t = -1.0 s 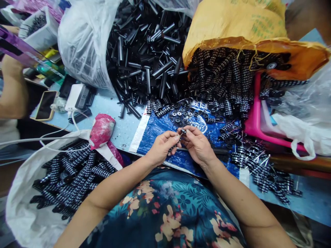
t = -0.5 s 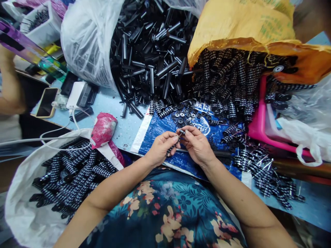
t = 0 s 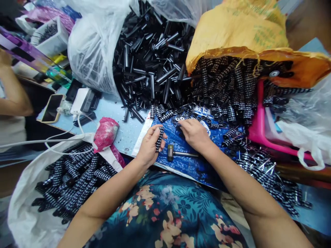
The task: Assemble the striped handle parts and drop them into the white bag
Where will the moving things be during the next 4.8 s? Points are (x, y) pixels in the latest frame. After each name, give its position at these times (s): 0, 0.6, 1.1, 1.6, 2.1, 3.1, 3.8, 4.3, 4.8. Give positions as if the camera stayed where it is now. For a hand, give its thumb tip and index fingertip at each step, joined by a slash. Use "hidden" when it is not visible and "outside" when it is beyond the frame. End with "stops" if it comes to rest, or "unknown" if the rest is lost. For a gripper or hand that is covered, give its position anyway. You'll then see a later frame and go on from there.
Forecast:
small mallet with black grip: (192, 155) (192, 155) (192, 155) (192, 155) (192, 155) (192, 155) (192, 155) (192, 142) (172, 156)
striped brush core: (159, 138) (172, 148) (170, 148) (164, 154) (164, 154) (179, 157) (177, 156) (147, 143) (149, 142)
black plastic handle: hidden hidden hidden (125, 110) (143, 124) (175, 150) (174, 150) (159, 138) (158, 136)
left hand: (162, 128)/(163, 126) (177, 140)/(176, 143) (175, 138)/(174, 139) (126, 115)/(124, 114) (136, 122)/(144, 125) (181, 151)/(182, 151) (179, 150)/(178, 149) (161, 144)/(155, 142) (162, 144)/(156, 138)
right hand: (181, 125)/(177, 125) (186, 131)/(179, 131) (165, 160)/(173, 132) (162, 164)/(167, 137) (161, 164)/(166, 140) (173, 171)/(186, 145) (172, 171)/(185, 142) (190, 146)/(186, 141) (168, 159)/(166, 154)

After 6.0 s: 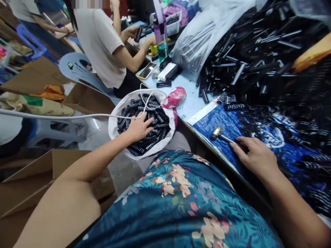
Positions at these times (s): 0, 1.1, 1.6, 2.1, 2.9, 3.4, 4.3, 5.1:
small mallet with black grip: (235, 143) (234, 145) (244, 141) (264, 135) stops
white bag of finished parts: (143, 124) (138, 114) (140, 111) stops
striped brush core: hidden hidden hidden (231, 94) (248, 122) (246, 117) (245, 124) (242, 118)
left hand: (153, 128)/(153, 121) (155, 126)/(152, 130) (243, 105)/(248, 96) (238, 104)/(234, 105) (267, 116)/(257, 124) (265, 110)/(256, 114) (263, 118)/(252, 125) (261, 109)/(250, 115)
right hand: (234, 143)/(236, 140) (229, 143)/(235, 140) (235, 137)/(236, 136) (266, 115)/(258, 116) (289, 111)/(272, 113) (274, 115)/(272, 111) (271, 115)/(260, 117) (269, 116)/(265, 112)

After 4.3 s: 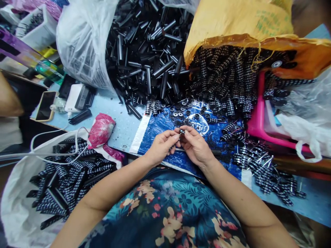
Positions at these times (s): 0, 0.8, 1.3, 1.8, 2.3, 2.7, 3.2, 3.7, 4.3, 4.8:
small mallet with black grip: (190, 150) (190, 150) (190, 150) (190, 150) (190, 150) (190, 150) (190, 150) (190, 150) (190, 150) (178, 140)
striped brush core: (172, 145) (168, 139) (169, 142) (174, 144) (171, 144) (171, 143) (181, 137) (173, 148) (170, 143) (144, 139)
black plastic handle: hidden hidden hidden hidden hidden (140, 80) (160, 123) (169, 142) (169, 138) (153, 134)
left hand: (181, 136)/(179, 138) (176, 127)/(175, 128) (176, 134)/(176, 135) (180, 137)/(178, 141) (170, 131)/(169, 129) (151, 86)/(145, 88) (160, 125)/(157, 117) (176, 135)/(178, 140) (172, 137)/(175, 136) (160, 139)/(156, 136)
right hand: (184, 133)/(180, 130) (190, 116)/(186, 112) (189, 123)/(187, 123) (184, 132)/(183, 131) (167, 153)/(175, 128) (167, 156)/(171, 128) (173, 150)/(183, 122) (165, 161)/(179, 136) (172, 160)/(183, 135) (182, 142)/(180, 139)

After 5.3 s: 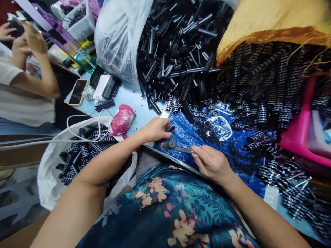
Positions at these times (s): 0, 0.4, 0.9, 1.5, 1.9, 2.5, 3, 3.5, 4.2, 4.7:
small mallet with black grip: (192, 152) (198, 149) (201, 146) (214, 146) stops
striped brush core: hidden hidden (171, 102) (160, 112) (179, 132) (193, 138) (186, 133) (192, 139) (187, 134) (193, 138)
left hand: (166, 136)/(162, 132) (160, 131)/(156, 132) (173, 104)/(172, 97) (162, 109)/(161, 104) (190, 122)/(187, 125) (202, 135)/(197, 139) (194, 122)/(192, 125) (203, 133)/(199, 136) (195, 123)/(193, 125) (202, 131)/(199, 134)
right hand: (195, 154)/(190, 149) (193, 150)/(193, 146) (190, 140)/(186, 139) (214, 114)/(210, 113) (210, 116)/(208, 116) (212, 129)/(207, 128) (216, 116)/(212, 116) (212, 125)/(207, 126) (204, 115)/(202, 116) (211, 124)/(204, 125)

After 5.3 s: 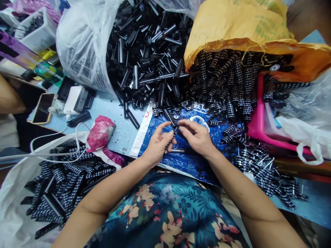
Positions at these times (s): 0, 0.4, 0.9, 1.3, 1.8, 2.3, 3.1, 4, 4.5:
small mallet with black grip: (186, 152) (186, 152) (186, 152) (186, 152) (186, 152) (186, 152) (186, 152) (186, 152) (175, 141)
striped brush core: (170, 141) (158, 140) (174, 147) (175, 146) (188, 146) (201, 140) (183, 150) (170, 145) (142, 141)
black plastic handle: (170, 118) (170, 118) (170, 118) (170, 118) (169, 119) (177, 129) (173, 138) (169, 139) (150, 136)
left hand: (174, 132)/(172, 126) (165, 127)/(164, 124) (181, 139)/(177, 143) (181, 138)/(178, 142) (172, 130)/(174, 126) (175, 131)/(177, 131) (175, 129)/(178, 137) (172, 138)/(172, 135) (157, 141)/(154, 138)
right hand: (178, 127)/(175, 123) (178, 119)/(174, 116) (188, 129)/(180, 129) (184, 136)/(180, 132) (179, 163)/(191, 130) (194, 159)/(204, 126) (177, 164)/(191, 135) (170, 159)/(180, 133) (179, 142)/(177, 140)

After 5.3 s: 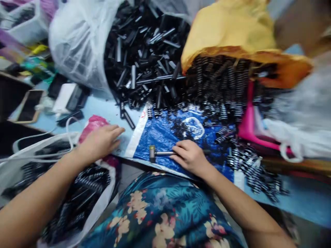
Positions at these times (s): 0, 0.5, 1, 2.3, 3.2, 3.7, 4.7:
small mallet with black grip: (176, 154) (182, 154) (182, 154) (182, 154) (183, 149) (177, 155) (174, 150)
black plastic handle: (129, 120) (143, 126) (145, 129) (165, 137) (154, 134) (155, 135) hidden
striped brush core: hidden (228, 113) (225, 118) (173, 154) (142, 140) (145, 141) hidden
left hand: (120, 139)/(124, 136) (140, 130)/(142, 128) (151, 127)/(147, 124) (163, 133)/(170, 146) (156, 140)/(154, 138) (159, 142)/(152, 138) (133, 122)/(128, 124)
right hand: (172, 156)/(172, 152) (222, 117)/(228, 115) (231, 120)/(233, 116) (167, 161)/(179, 137) (185, 153)/(182, 149) (178, 156)/(172, 151) (236, 114)/(243, 110)

